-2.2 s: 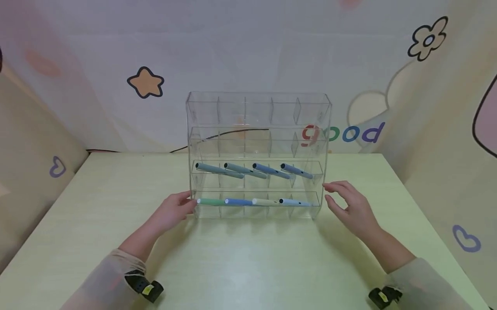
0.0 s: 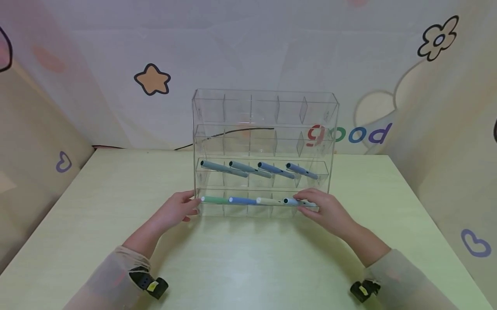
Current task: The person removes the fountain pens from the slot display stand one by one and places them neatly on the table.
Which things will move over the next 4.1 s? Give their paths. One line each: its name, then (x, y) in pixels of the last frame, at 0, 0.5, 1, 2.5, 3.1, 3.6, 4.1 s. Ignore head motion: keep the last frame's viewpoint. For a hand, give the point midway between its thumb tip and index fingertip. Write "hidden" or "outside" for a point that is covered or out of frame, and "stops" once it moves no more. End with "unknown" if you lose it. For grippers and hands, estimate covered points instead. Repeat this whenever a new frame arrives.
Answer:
light blue fountain pen: (300, 203) (300, 203) (301, 204) (301, 200) (307, 196) stops
right hand: (296, 201) (295, 201) (295, 202) (299, 199) (304, 195) stops

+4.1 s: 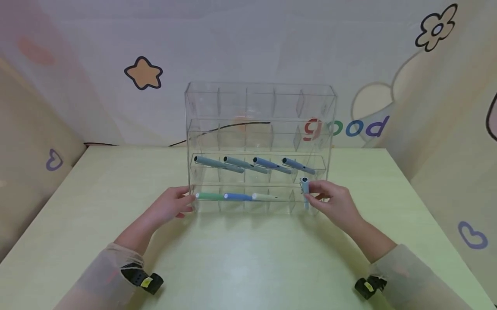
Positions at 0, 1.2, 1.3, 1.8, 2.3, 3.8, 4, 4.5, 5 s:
light blue fountain pen: (306, 191) (310, 187) (310, 187) (316, 182) (322, 180) (334, 177) stops
right hand: (304, 190) (309, 185) (309, 184) (313, 179) (319, 177) (332, 173) stops

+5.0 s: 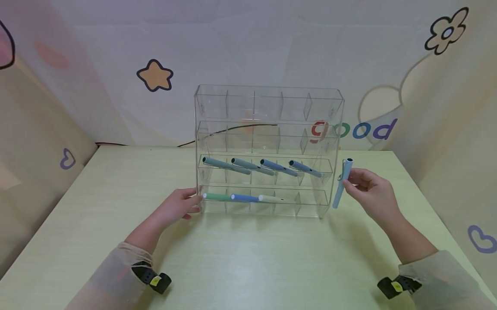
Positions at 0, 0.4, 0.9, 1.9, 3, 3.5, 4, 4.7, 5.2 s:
light blue fountain pen: (343, 182) (343, 184) (342, 186) (342, 191) (343, 197) (339, 198) (336, 199) (333, 202) (331, 203)
right hand: (340, 176) (339, 177) (339, 179) (338, 180) (339, 184) (334, 183) (331, 183) (328, 189) (327, 189)

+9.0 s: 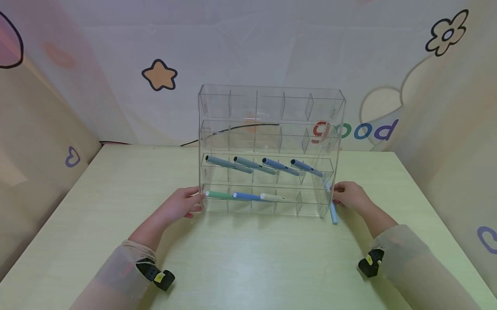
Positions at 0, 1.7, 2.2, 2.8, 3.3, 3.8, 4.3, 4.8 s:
right hand: (328, 189) (335, 183) (336, 181) (328, 181) (320, 186) (313, 188) (299, 189) (292, 190)

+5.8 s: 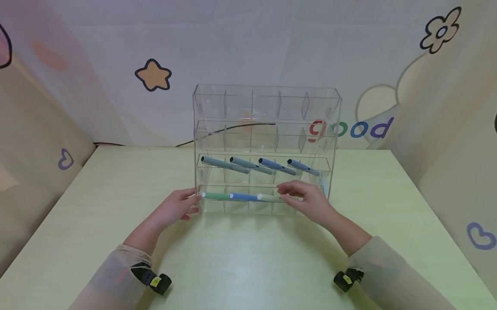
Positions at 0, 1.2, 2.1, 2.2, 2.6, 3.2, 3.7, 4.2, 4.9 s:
cream fountain pen: (272, 198) (271, 198) (274, 195) (275, 194) (283, 190) (289, 186) (293, 183) (299, 182) (311, 182)
right hand: (280, 191) (270, 194) (273, 193) (274, 192) (280, 188) (287, 184) (291, 182) (298, 182) (310, 181)

